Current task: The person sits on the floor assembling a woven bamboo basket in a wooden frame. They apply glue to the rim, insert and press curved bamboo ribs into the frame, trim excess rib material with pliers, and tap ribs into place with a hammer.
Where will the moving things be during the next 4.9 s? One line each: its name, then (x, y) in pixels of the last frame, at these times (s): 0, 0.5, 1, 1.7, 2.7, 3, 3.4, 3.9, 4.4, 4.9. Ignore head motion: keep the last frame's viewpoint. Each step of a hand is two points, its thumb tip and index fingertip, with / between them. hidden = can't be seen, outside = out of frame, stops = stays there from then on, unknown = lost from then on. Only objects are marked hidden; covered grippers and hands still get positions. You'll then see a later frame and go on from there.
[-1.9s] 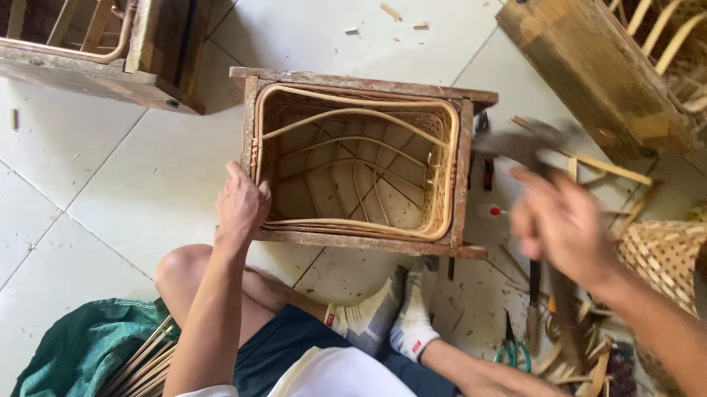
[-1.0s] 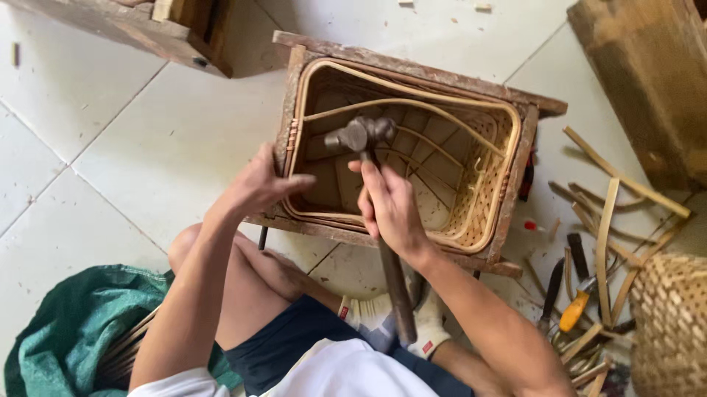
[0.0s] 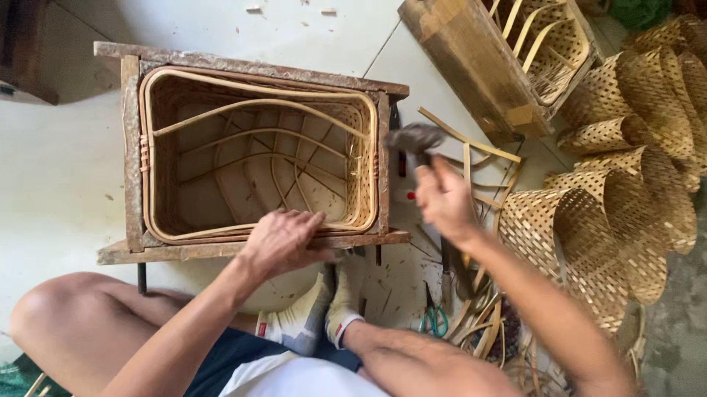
ball-peen hammer: (433, 193) (421, 228) (398, 311) (397, 304) stops
red-handled pliers: (400, 154) (400, 154) (400, 154) (400, 154) (232, 199) (215, 201) (198, 200) (336, 171) (416, 265) (412, 275)
wooden frame with woven basket: (260, 157) (271, 156) (271, 160) (271, 160) (255, 142) (257, 142) (258, 140) (247, 142) (247, 172) (236, 182)
left hand: (333, 262)/(318, 212) (322, 250)/(306, 230) (144, 227)/(149, 206) (165, 317)/(156, 336) (194, 228)/(200, 251) (200, 227)/(206, 255) (200, 227)/(209, 250) (181, 236)/(166, 234) (317, 267)/(310, 235) (300, 272)/(303, 239)
right hand: (420, 173)/(412, 156) (409, 213)/(406, 217) (391, 318)/(397, 313) (402, 165)/(409, 151) (267, 214)/(255, 200) (251, 213)/(245, 197) (246, 207)/(254, 203) (360, 204)/(356, 187) (411, 285)/(403, 283) (403, 292)/(410, 290)

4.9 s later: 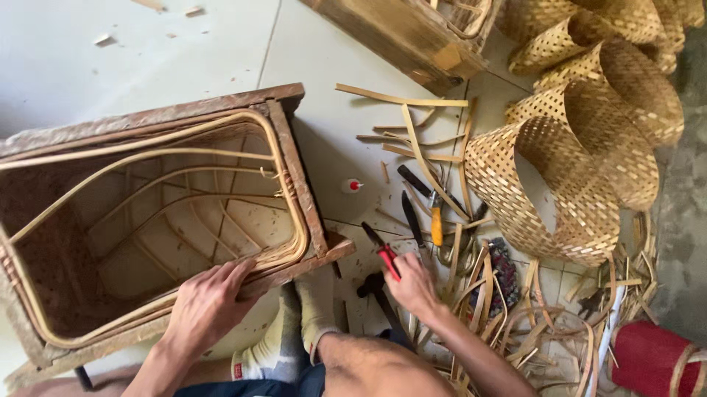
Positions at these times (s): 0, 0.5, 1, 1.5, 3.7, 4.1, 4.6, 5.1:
wooden frame with woven basket: (149, 229) (157, 220) (201, 201) (183, 197) hidden hidden (161, 224) (189, 196)
long yellow bamboo strip: (400, 99) (402, 98) outside (60, 139) (109, 190) stops
brown bamboo strip: (465, 152) (465, 152) (465, 152) (465, 152) (465, 152) (465, 147) (456, 127) (450, 11)
long pale bamboo strip: (424, 165) (424, 165) (424, 165) (424, 165) (417, 137) (378, 123) stops
left hand: (259, 293)/(252, 259) (150, 249)/(131, 234) (74, 272)/(31, 261) (64, 258)/(14, 254) unknown
right hand: (386, 270)/(394, 265) (356, 101)/(359, 72) (388, 5)/(381, 15) (4, 163)/outside (386, 129)/(384, 129) (452, 141)/(462, 129) (457, 117)/(461, 118) outside

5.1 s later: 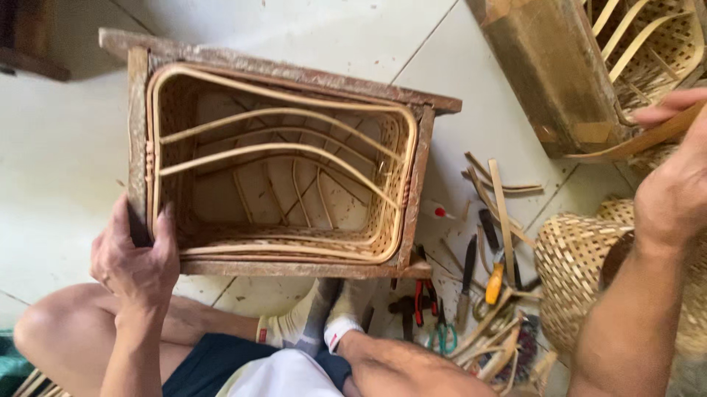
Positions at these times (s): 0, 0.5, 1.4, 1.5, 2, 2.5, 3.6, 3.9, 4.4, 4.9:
red-handled pliers: (425, 292) (425, 292) (425, 292) (425, 292) (425, 292) (425, 292) (425, 292) (425, 292) (449, 308) (376, 202)
wooden frame with woven basket: (282, 163) (288, 159) (304, 158) (302, 158) (303, 156) (260, 173) (237, 195) (235, 193) (260, 185) (253, 196)
brown bamboo strip: (657, 132) (225, 135) (273, 182) (273, 186) (273, 182) (273, 170) (276, 192) stops
long pale bamboo strip: (504, 221) (504, 221) (504, 221) (504, 221) (504, 221) (504, 221) (503, 245) (531, 225) stops
left hand: (163, 215)/(132, 203) (170, 220)/(136, 208) (168, 209)/(157, 179) (166, 209)/(162, 180) (164, 215)/(169, 186) (168, 189)/(123, 160) (318, 137)/(268, 112) (330, 129)/(278, 101) (344, 106)/(311, 79) (348, 75)/(342, 76)
right hand: (683, 125)/(680, 105) (202, 151)/(172, 115) (219, 190)/(197, 179) (219, 191)/(198, 181) (227, 193)/(215, 186) (320, 214)/(322, 203) (477, 253)/(487, 245) (419, 292)/(434, 278) (440, 296)/(440, 291) (382, 218)/(365, 196)

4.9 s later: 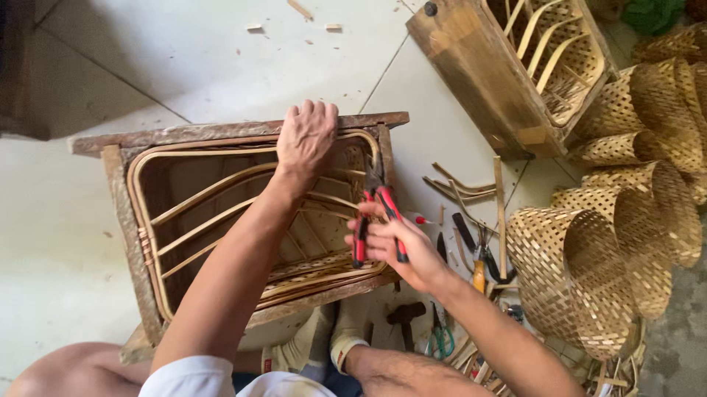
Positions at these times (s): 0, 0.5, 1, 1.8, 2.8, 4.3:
red-handled pliers: (378, 210) (371, 196) (371, 195) (386, 180) (430, 294) (430, 288)
wooden frame with woven basket: (256, 226) (248, 222) (252, 226) (256, 217) (240, 222) (251, 211)
left hand: (329, 111)/(324, 111) (327, 119)/(323, 118) (330, 118)/(325, 116) (339, 141)/(290, 113) (261, 161)/(253, 128) (291, 137)/(246, 122)
right hand: (380, 225)/(362, 209) (367, 209)/(354, 194) (370, 207)/(359, 199) (379, 185)/(374, 211) (422, 297)/(433, 287) (439, 286)/(441, 282)

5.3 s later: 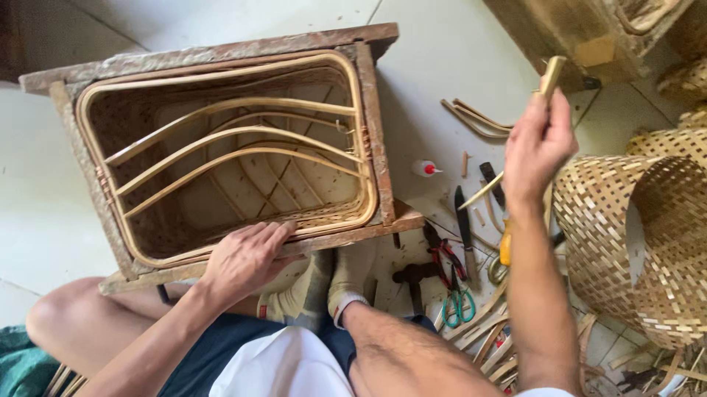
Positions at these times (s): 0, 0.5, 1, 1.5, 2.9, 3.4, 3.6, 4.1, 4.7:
wooden frame with woven basket: (230, 160) (237, 166) (235, 162) (221, 169) (250, 165) stops
short bent bamboo strip: (521, 149) (348, 140) (342, 140) (341, 157) (306, 129) stops
curved bamboo strip: (486, 120) (486, 120) (486, 120) (486, 120) (510, 72) (307, 136) (305, 143) (298, 153) (295, 152)
left hand: (293, 260)/(291, 226) (299, 268)/(298, 236) (299, 214)/(302, 171) (280, 109)/(314, 67) (288, 88)/(254, 46) (287, 88)/(261, 35) (274, 86)/(264, 35) (259, 99)/(280, 58) (209, 74)/(219, 10)
right hand: (521, 100)/(520, 90) (361, 90)/(359, 57) (335, 100)/(333, 71) (315, 103)/(316, 76) (508, 68)/(511, 67) (319, 112)/(313, 82) (310, 123)/(307, 94) (286, 123)/(286, 95) (287, 135)/(293, 103)

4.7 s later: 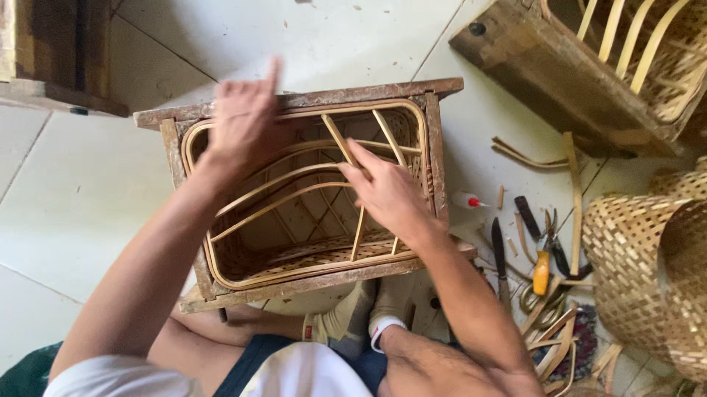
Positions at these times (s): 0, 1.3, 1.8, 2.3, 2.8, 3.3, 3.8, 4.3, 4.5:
ball-peen hammer: hidden (522, 282) (393, 140) (320, 130) (257, 133) (248, 190) (478, 302) (440, 304) (439, 308)
wooden frame with woven basket: (309, 193) (317, 185) (317, 183) (306, 173) (321, 172) (325, 160) (307, 179) (304, 178) (302, 184)
left hand: (268, 107)/(285, 52) (306, 106)/(273, 84) (295, 98)/(275, 83) (241, 211)/(154, 174) (230, 235)/(185, 197) (231, 227)/(187, 193) (291, 280)/(275, 239) (284, 285)/(282, 256) (282, 295)/(283, 265)
right hand: (349, 168)/(352, 139) (506, 271)/(498, 266) (367, 123)/(362, 92) (295, 108)/(283, 84) (200, 102)/(197, 90) (208, 185)/(198, 157) (451, 280)/(465, 254) (441, 317)/(446, 313) (448, 308)/(452, 308)

